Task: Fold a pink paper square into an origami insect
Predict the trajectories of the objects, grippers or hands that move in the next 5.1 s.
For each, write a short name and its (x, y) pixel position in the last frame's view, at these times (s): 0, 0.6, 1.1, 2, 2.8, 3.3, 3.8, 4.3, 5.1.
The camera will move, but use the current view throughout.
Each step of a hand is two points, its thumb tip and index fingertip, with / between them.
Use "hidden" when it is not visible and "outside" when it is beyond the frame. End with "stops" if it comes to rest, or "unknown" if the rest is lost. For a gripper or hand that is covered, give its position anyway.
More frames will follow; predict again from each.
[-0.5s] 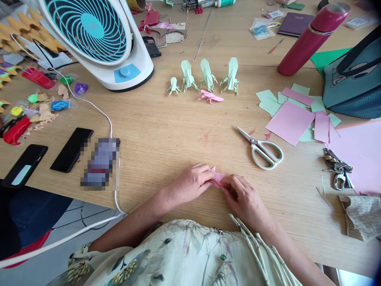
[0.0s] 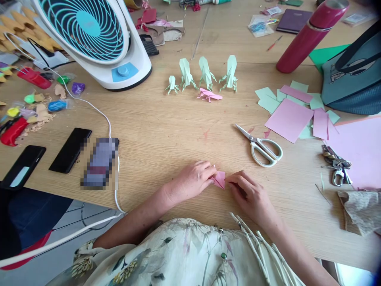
left hand: (214, 180)/(215, 177) (216, 179)/(215, 177) (202, 193)/(216, 185) (204, 210)/(217, 185) (208, 216)/(217, 184) (210, 217)/(218, 184) (213, 223)/(219, 187) (210, 220)/(220, 187) (211, 182)/(211, 181)
right hand: (231, 185)/(224, 185) (227, 193)/(211, 184) (226, 191)/(213, 185) (233, 200)/(217, 188) (234, 203)/(220, 191) (231, 201)/(219, 188) (234, 204)/(220, 191) (236, 203)/(227, 196) (220, 185)/(224, 190)

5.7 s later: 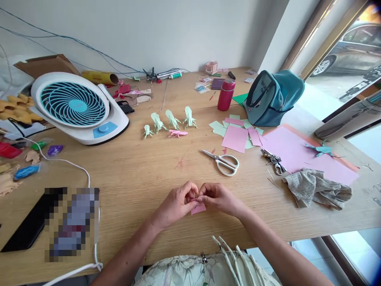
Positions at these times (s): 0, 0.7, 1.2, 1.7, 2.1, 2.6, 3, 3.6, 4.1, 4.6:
partly folded pink origami paper: (198, 206) (196, 199) (197, 201) (199, 197) (201, 194) (199, 193) (194, 187) (193, 187) (194, 191) (194, 192)
left hand: (201, 201)/(196, 198) (195, 196)/(191, 204) (195, 197)/(192, 207) (194, 193)/(192, 202) (193, 193)/(189, 202) (194, 191)/(195, 196) (190, 187)/(187, 188) (188, 189)/(189, 189) (188, 193)/(191, 191) (188, 198)/(192, 200)
right hand: (196, 199)/(201, 201) (195, 194)/(200, 199) (196, 196)/(202, 201) (203, 186)/(207, 193) (204, 184)/(208, 191) (202, 183)/(204, 189) (207, 187)/(201, 185) (200, 199)/(194, 197) (201, 200)/(193, 200) (198, 200)/(193, 202)

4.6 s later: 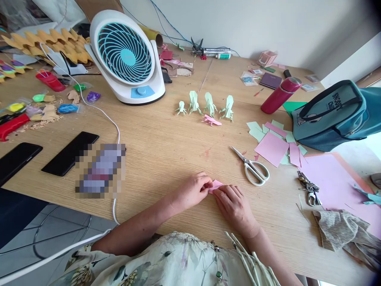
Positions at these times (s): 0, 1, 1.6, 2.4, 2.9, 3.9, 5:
left hand: (206, 189)/(211, 192) (209, 189)/(209, 191) (207, 187)/(209, 190) (204, 188)/(210, 190) (199, 196)/(208, 192) (196, 200)/(207, 191) (203, 206)/(213, 189)
right hand: (218, 195)/(212, 195) (217, 191)/(213, 190) (217, 189)/(215, 186) (221, 188)/(215, 187) stops

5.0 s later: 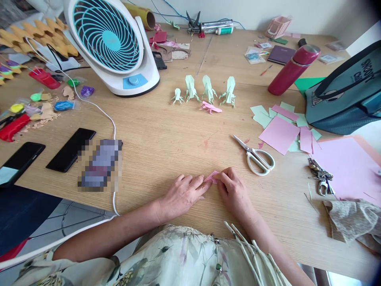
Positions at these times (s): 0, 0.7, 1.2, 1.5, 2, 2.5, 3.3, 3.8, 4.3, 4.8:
left hand: (202, 197)/(211, 180) (212, 207)/(216, 181) (211, 210)/(215, 180) (212, 212)/(215, 180) (213, 216)/(215, 181) (211, 217)/(213, 181) (209, 206)/(214, 180) (212, 209)/(215, 180) stops
right hand: (218, 179)/(212, 180) (230, 182)/(221, 178) (227, 192)/(216, 181) (226, 195)/(218, 183) (215, 198)/(215, 175) (211, 199)/(213, 172) (211, 201)/(213, 172) (213, 197)/(216, 174) (288, 195)/(299, 188) (278, 176)/(288, 163)

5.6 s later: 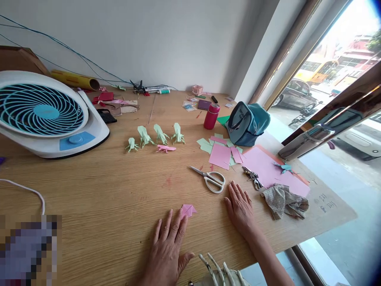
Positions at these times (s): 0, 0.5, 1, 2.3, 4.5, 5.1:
partly folded pink origami paper: (188, 211) (189, 213) (189, 214) (189, 218) (180, 227) (178, 220)
left hand: (193, 248)/(188, 216) (192, 250)/(189, 221) (190, 247)/(189, 221) (196, 260)/(187, 222) (178, 233)/(169, 245) (178, 223)/(169, 237)
right hand: (227, 198)/(228, 185) (226, 196)/(227, 183) (225, 195)/(227, 183) (214, 212)/(207, 200) (176, 234)/(179, 233) (174, 224)/(180, 225)

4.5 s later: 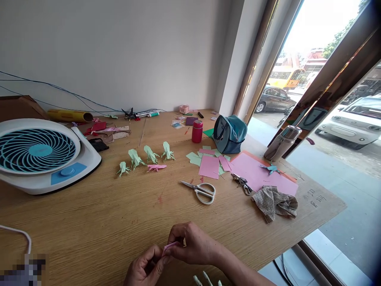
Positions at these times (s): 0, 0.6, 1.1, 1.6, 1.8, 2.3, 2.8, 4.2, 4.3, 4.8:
partly folded pink origami paper: (171, 246) (169, 239) (170, 235) (173, 237) (173, 236) (170, 235) (169, 231) (168, 220) (165, 219) (169, 220)
left hand: (169, 253)/(162, 270) (169, 242)/(161, 260) (166, 245)/(161, 260) unknown
right hand: (167, 254)/(170, 253) (165, 244)/(172, 245) (166, 242)/(171, 242) (166, 244)/(172, 245) (166, 240)/(173, 242) (175, 222)/(174, 232) (168, 236)/(175, 241) (168, 236)/(177, 241) (169, 237)/(177, 243) (168, 236)/(178, 239)

